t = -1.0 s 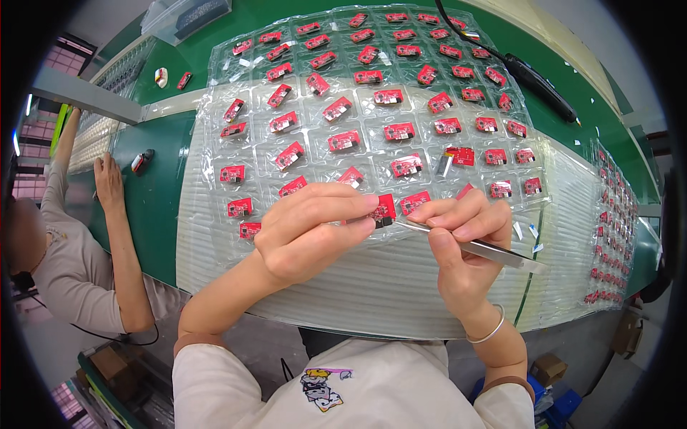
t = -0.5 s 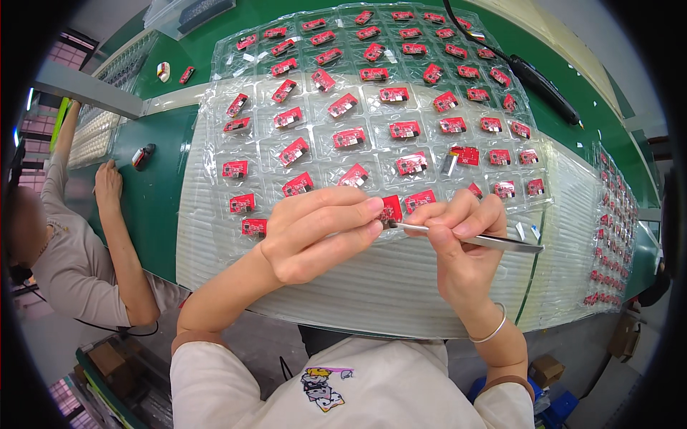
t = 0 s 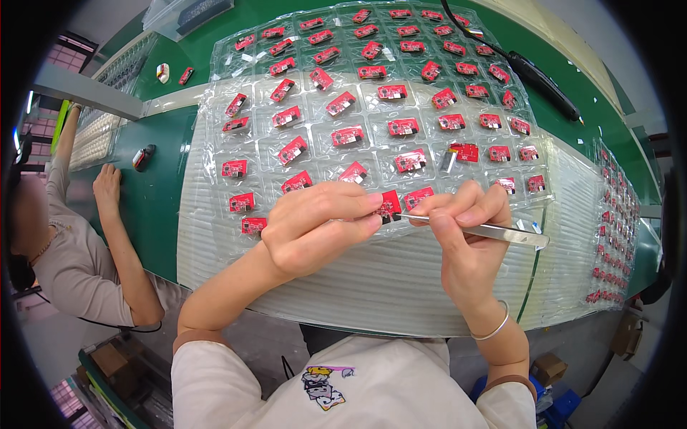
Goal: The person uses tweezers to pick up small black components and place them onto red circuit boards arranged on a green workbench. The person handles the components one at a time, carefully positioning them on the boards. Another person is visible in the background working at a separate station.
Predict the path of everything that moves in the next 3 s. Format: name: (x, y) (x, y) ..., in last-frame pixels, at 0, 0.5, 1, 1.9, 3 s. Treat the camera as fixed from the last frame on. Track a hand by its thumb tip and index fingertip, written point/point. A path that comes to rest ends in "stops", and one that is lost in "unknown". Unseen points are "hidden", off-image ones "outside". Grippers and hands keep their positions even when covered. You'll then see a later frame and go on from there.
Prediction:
metal tweezers: (472, 228) (472, 231) (469, 229) (483, 219) (490, 219)
red circuit board: (384, 207) (384, 208) (383, 207) (310, 124) (234, 81)
red circuit board: (245, 42) (245, 42) (245, 42) (245, 42) (367, 139)
left hand: (371, 221)/(370, 216) (371, 222)/(367, 216) (372, 219)/(367, 215) (309, 132)/(303, 120) (350, 147)/(345, 126)
right hand: (430, 219)/(465, 216) (425, 221)/(461, 219) (422, 221)/(456, 219) (445, 205)/(475, 208) (452, 206)/(481, 207)

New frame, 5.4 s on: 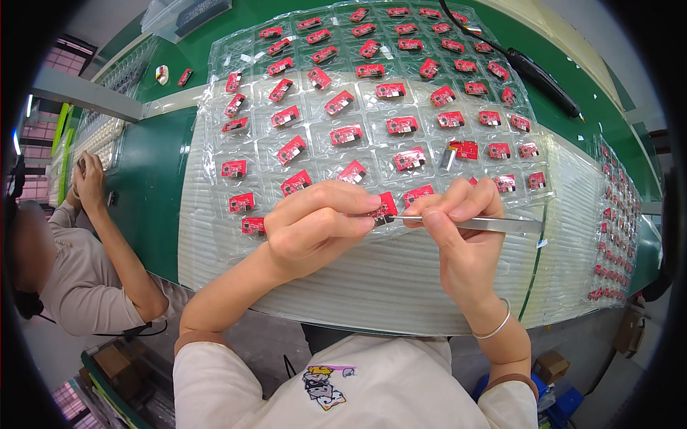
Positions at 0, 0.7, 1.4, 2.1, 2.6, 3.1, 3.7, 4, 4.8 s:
metal tweezers: (469, 223) (468, 219) (474, 239) (467, 259) (459, 262) (466, 262) (464, 260) (475, 267) (469, 263)
red circuit board: hidden (384, 207) (380, 207) (380, 208) (379, 206) (380, 209) (381, 207) (377, 203) (364, 192)
right hand: (424, 216)/(458, 214) (430, 208)/(459, 209) (420, 226)/(459, 222) (411, 233)/(443, 242) (410, 240)/(444, 246) (407, 241)/(442, 248) (407, 233)/(438, 240) (411, 241)/(446, 248) (403, 252)/(441, 246)

